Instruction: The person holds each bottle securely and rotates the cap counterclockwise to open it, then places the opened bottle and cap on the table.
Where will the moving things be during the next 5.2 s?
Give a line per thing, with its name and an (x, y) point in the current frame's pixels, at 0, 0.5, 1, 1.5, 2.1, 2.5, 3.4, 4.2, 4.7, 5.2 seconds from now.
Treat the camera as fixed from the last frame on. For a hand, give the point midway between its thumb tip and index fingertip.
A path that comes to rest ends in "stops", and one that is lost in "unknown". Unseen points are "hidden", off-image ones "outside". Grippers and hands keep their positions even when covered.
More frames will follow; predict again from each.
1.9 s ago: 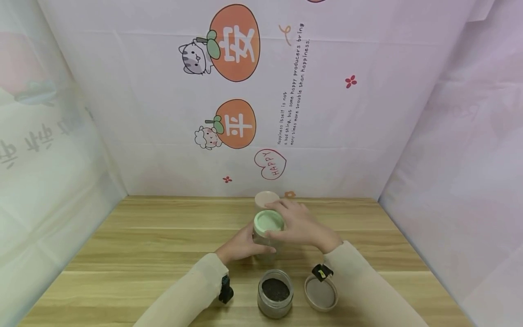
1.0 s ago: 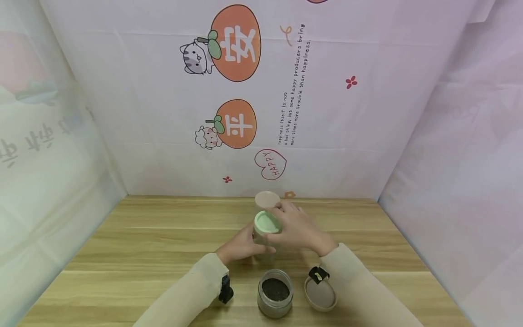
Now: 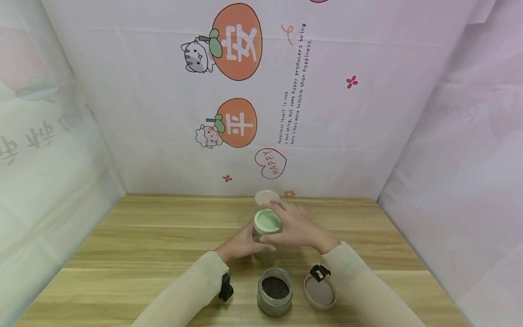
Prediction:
light green jar lid: (268, 222) (267, 220) (267, 221) (268, 221) (267, 220) (266, 220) (267, 216) (282, 207) (294, 210) (306, 217)
right hand: (266, 221) (266, 218) (267, 221) (269, 221) (267, 220) (263, 218) (266, 216) (280, 205) (293, 208) (305, 216)

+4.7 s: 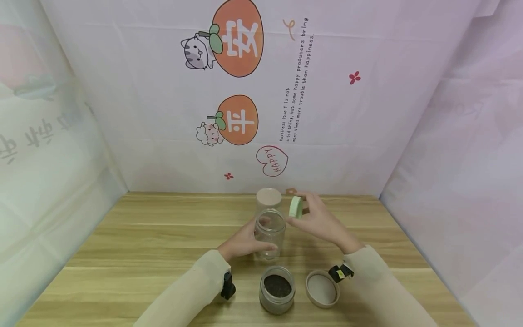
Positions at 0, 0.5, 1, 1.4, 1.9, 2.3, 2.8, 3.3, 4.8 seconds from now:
light green jar lid: (297, 208) (308, 215) (306, 230) (306, 239) (310, 244) stops
left hand: (280, 230) (280, 230) (279, 231) (279, 231) (279, 231) (278, 231) (273, 231) (258, 212) (273, 203)
right hand: (295, 206) (307, 214) (308, 227) (310, 234) (316, 241) (316, 244) (315, 243) (315, 243) (296, 201)

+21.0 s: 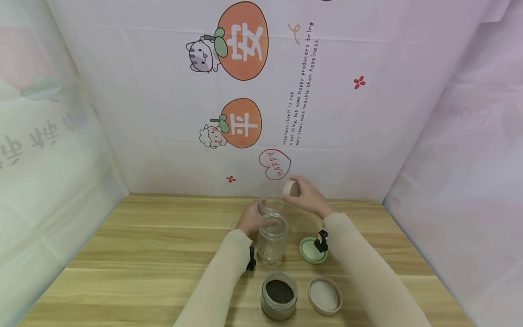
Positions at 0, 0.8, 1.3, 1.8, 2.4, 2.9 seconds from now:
beige jar lid: (292, 188) (305, 208) (304, 216) (306, 220) stops
right hand: (292, 187) (307, 207) (311, 214) (312, 220) (314, 217) (316, 214)

